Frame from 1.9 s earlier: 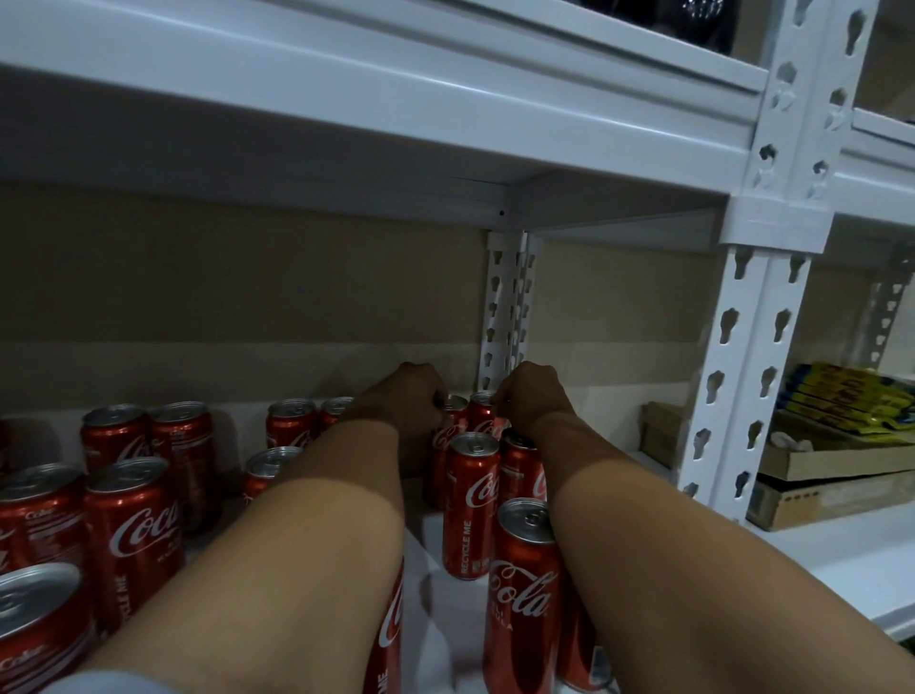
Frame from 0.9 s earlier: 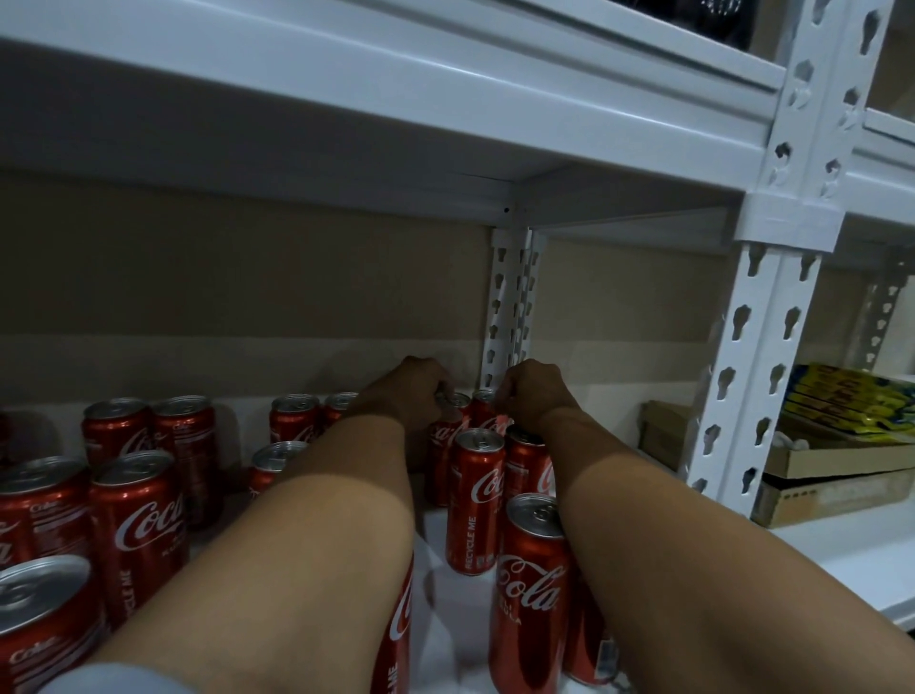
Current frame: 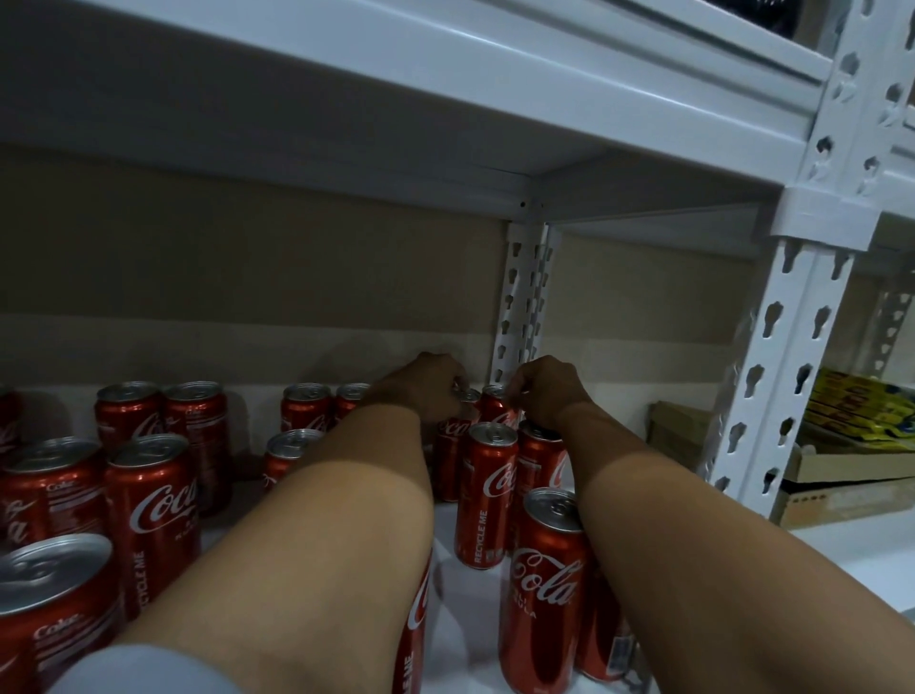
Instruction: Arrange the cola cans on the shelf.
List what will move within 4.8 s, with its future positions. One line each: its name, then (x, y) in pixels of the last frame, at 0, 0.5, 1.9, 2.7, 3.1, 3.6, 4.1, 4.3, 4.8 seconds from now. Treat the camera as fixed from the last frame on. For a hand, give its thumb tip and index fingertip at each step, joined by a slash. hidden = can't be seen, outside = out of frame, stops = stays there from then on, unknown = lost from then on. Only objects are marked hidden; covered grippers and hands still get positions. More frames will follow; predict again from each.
left hand: (473, 415)/(464, 391) (468, 413)/(466, 388) (464, 411)/(467, 389) (464, 410)/(468, 393) (462, 412)/(467, 394) (465, 413)/(465, 396) (464, 392)/(464, 393) (463, 403)/(462, 395) (452, 406)/(466, 394)
right hand: (515, 395)/(513, 398) (510, 400)/(510, 400) (511, 388)/(514, 393) (501, 393)/(495, 383) (498, 386)/(501, 390) (492, 393)/(515, 392) (494, 396)/(516, 393) stops

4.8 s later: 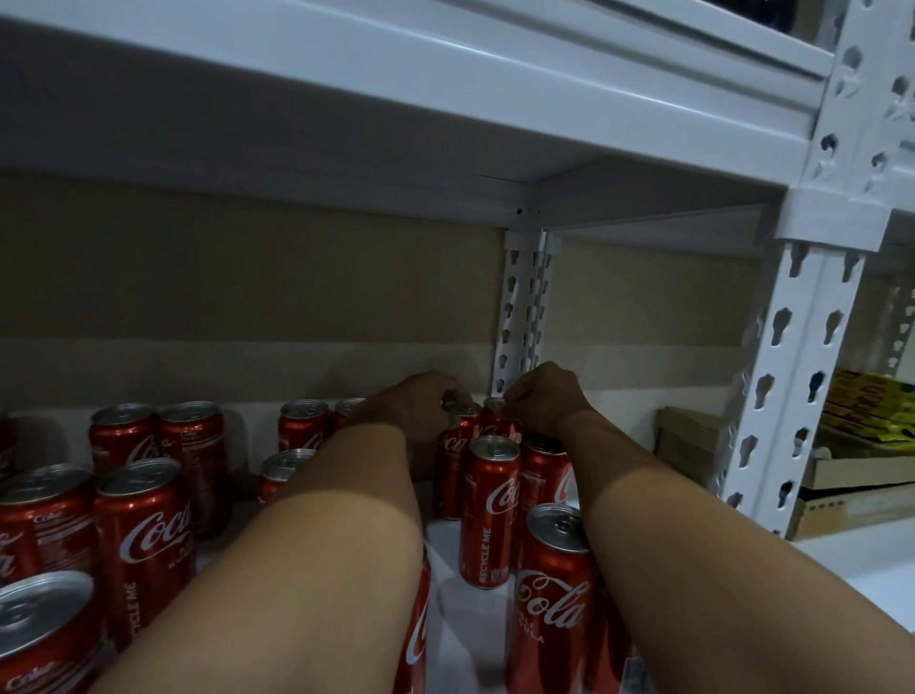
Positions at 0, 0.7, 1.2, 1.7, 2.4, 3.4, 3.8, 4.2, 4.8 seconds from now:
red Coca-Cola can: (455, 455) (454, 455) (467, 490) stops
left hand: (454, 419)/(467, 405) (468, 415)/(469, 405) (509, 403)/(503, 405) (515, 485)/(505, 455) (505, 459)/(496, 439) (527, 486)/(488, 445) (509, 477)/(499, 439) (499, 485)/(481, 452) (508, 477)/(475, 441)
right hand: (501, 405)/(512, 403) (490, 399)/(512, 401) (533, 388)/(544, 376) (550, 462)/(538, 421) (524, 461)/(534, 421) (541, 464)/(534, 421) (536, 466)/(532, 413) (526, 468)/(547, 413) (540, 465)/(553, 413)

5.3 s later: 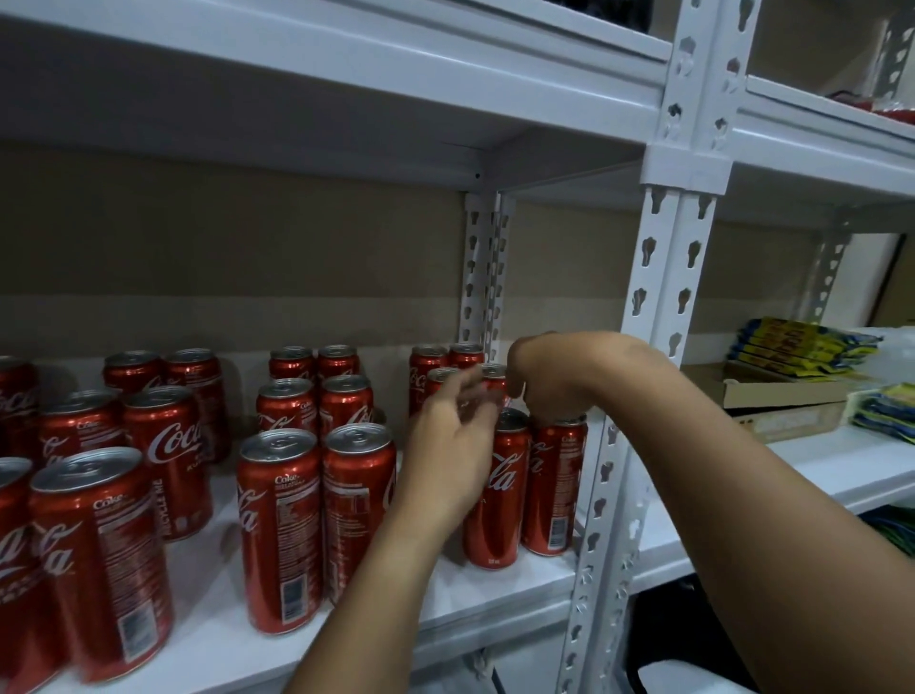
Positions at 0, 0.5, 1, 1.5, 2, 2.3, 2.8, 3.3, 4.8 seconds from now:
red Coca-Cola can: (552, 484) (552, 484) (550, 453) (542, 479) (545, 482) (548, 485) (551, 485) (553, 488) (559, 488)
left hand: (492, 389)/(491, 360) (501, 463)/(473, 402) (500, 489)/(468, 421) (497, 502)/(460, 428) (503, 512)/(464, 436) (508, 520)/(465, 436) (519, 523)/(461, 425) (522, 538)/(468, 431) (538, 553)/(475, 443)
right hand: (537, 409)/(512, 385) (538, 442)/(495, 390) (500, 478)/(561, 408) (571, 429)/(540, 427) (544, 441)/(527, 420) (544, 444)/(535, 416) (557, 447)/(545, 421) (555, 447)/(544, 417) (551, 441)/(530, 408)

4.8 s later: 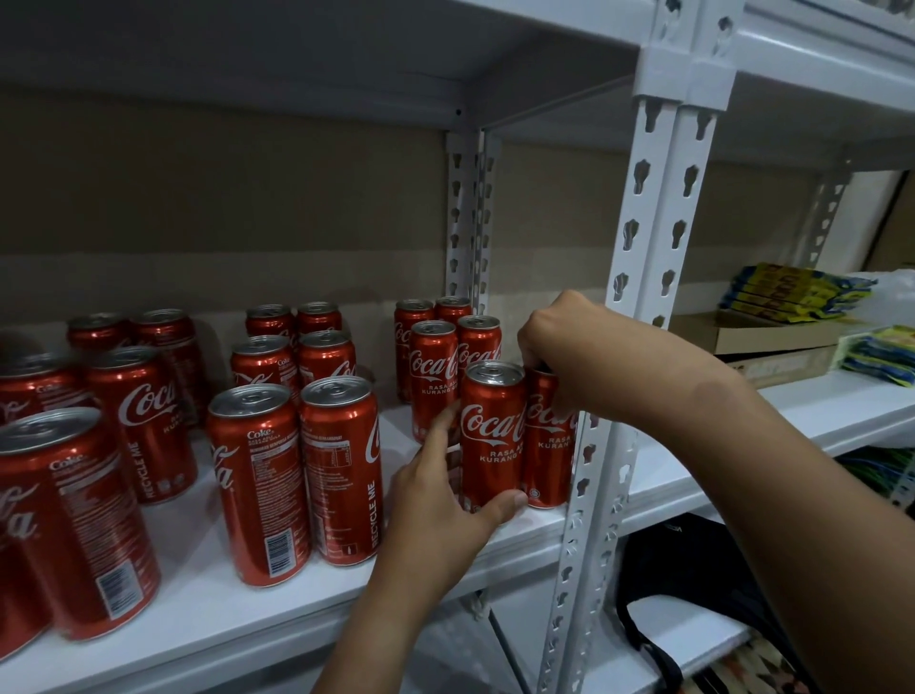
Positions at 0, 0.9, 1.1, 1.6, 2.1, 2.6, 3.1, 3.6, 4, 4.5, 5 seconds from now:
red Coca-Cola can: (492, 436) (403, 478) stops
red Coca-Cola can: (549, 436) (562, 383) (565, 372) stops
red Coca-Cola can: (270, 321) (270, 321) (270, 321) (269, 330) (269, 327) (266, 327) (264, 325) (261, 325) (260, 323) (249, 324) (234, 327)
red Coca-Cola can: (319, 318) (319, 318) (319, 318) (318, 326) (313, 323) (311, 323) (312, 323) (310, 323) (308, 320) (297, 320) (297, 320)
left hand: (528, 500)/(461, 394) (285, 277)/(290, 275) (266, 298)/(270, 296) (277, 321)/(271, 311) (274, 326)/(260, 301) (274, 323)/(262, 308) (269, 319)/(264, 307) (265, 322)/(268, 312) (267, 308)/(257, 293) (258, 354)/(279, 329) (277, 369)/(251, 344)
right hand: (540, 389)/(518, 356) (331, 262)/(324, 256) (328, 290)/(325, 281) (320, 306)/(328, 296) (312, 311)/(316, 292) (296, 314)/(310, 288) (307, 306)/(309, 288) (304, 320)/(315, 290) (294, 306)/(311, 282) (337, 343)/(325, 334) (301, 354)/(319, 319)

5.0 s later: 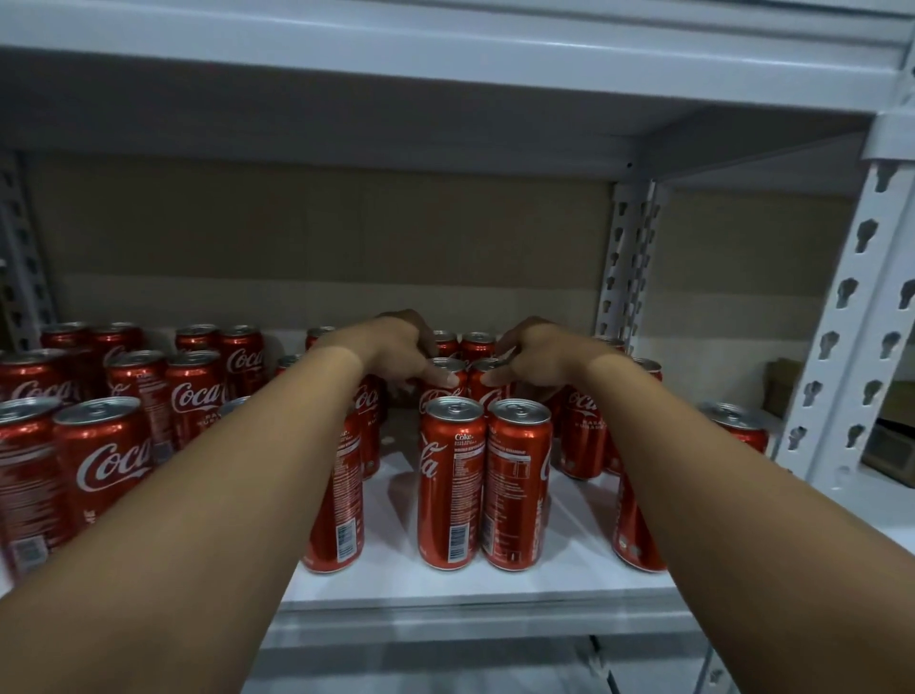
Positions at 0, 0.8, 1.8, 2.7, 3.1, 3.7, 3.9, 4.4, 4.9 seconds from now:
left hand: (463, 386)/(437, 363) (453, 374)/(453, 361) (477, 335)/(478, 313) (483, 514)/(435, 428) (474, 532)/(426, 434) (470, 515)/(429, 420) (490, 520)/(428, 414) (480, 521)/(424, 411) (480, 519)/(421, 409)
right hand: (479, 376)/(490, 347) (493, 378)/(479, 338) (495, 354)/(487, 313) (503, 520)/(554, 417) (501, 539)/(546, 436) (504, 531)/(544, 428) (492, 531)/(547, 425) (497, 537)/(553, 418) (495, 536)/(554, 419)

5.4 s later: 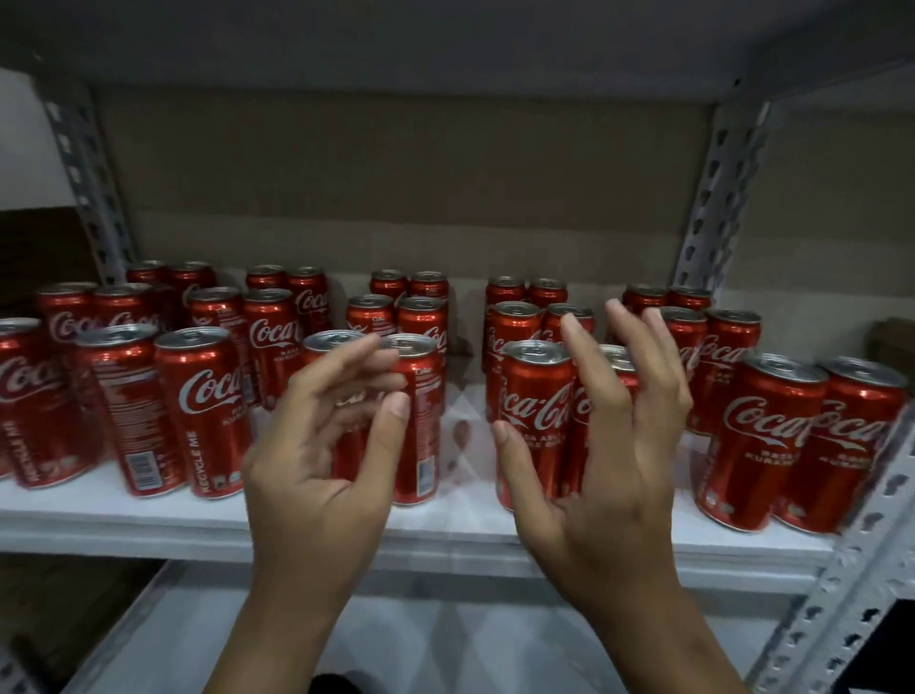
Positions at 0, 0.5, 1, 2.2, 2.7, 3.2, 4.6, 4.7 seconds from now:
red Coca-Cola can: (336, 401) (340, 411) (344, 417) (355, 420) stops
left hand: (401, 408)/(374, 340) (354, 424)/(308, 358) (355, 461)/(310, 376) (345, 471)/(314, 391) (334, 457)/(305, 375) (359, 271)/(373, 244) (373, 317)/(372, 312) (378, 317)/(372, 314)
right hand: (510, 414)/(571, 321) (360, 437)/(438, 340) (363, 458)/(427, 365) (373, 470)/(420, 383) (364, 463)/(434, 356) (418, 264)/(407, 247) (416, 317)/(429, 309) (416, 317)/(429, 310)

